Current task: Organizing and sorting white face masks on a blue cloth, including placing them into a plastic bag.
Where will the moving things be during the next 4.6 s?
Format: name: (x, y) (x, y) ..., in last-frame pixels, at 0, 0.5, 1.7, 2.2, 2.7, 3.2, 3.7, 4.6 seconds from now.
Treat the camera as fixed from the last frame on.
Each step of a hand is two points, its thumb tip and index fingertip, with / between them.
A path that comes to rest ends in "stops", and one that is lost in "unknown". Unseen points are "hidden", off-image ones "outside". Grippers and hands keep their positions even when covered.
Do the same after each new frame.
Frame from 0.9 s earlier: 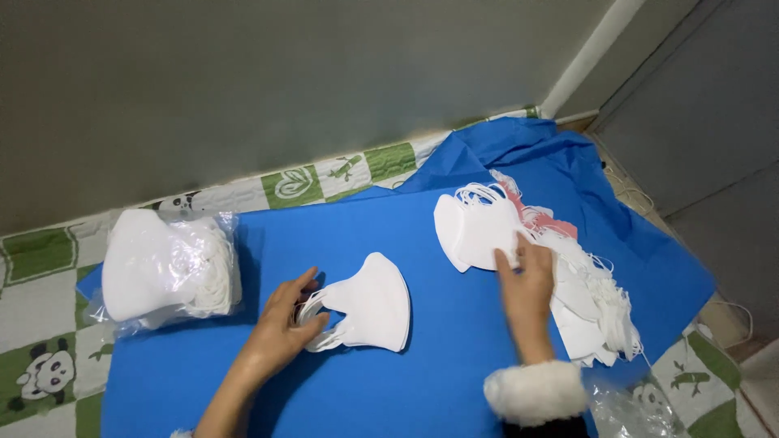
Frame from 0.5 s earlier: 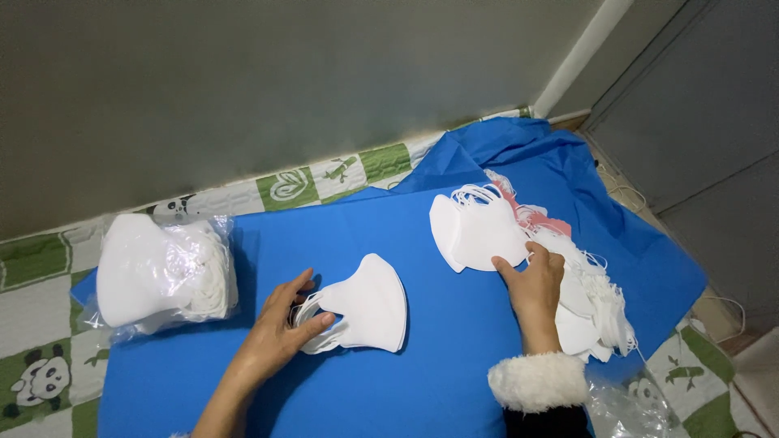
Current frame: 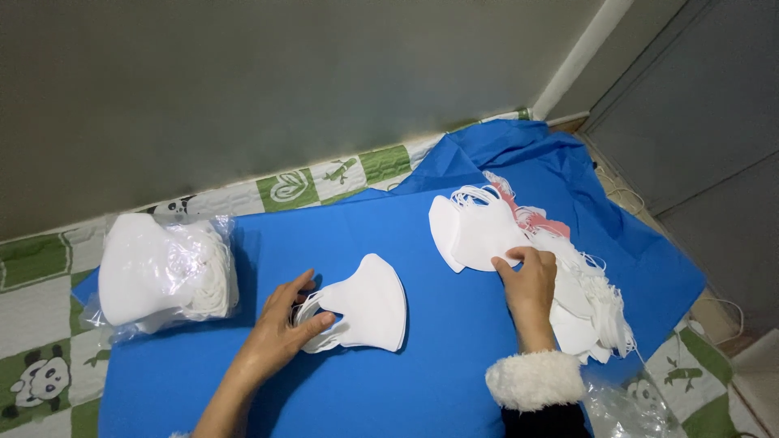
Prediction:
stack of white face masks: (363, 307) (363, 307) (363, 307) (363, 307) (363, 317) (371, 340) (372, 331) (372, 334)
single white face mask: (489, 234) (490, 233) (363, 302) (363, 298) hidden hidden hidden hidden
left hand: (337, 317)/(312, 277) (337, 320)/(310, 275) (317, 307)/(312, 292) (343, 280)/(317, 261) (371, 312)/(356, 279) (366, 356)/(364, 309) (381, 359)/(366, 305) (381, 355)/(377, 318)
right hand: (496, 261)/(508, 257) (495, 261)/(524, 236) (385, 282)/(380, 263) (387, 298)/(410, 258) (384, 330)/(407, 267) (392, 360)/(404, 289) (396, 367)/(418, 302) (369, 392)/(382, 325)

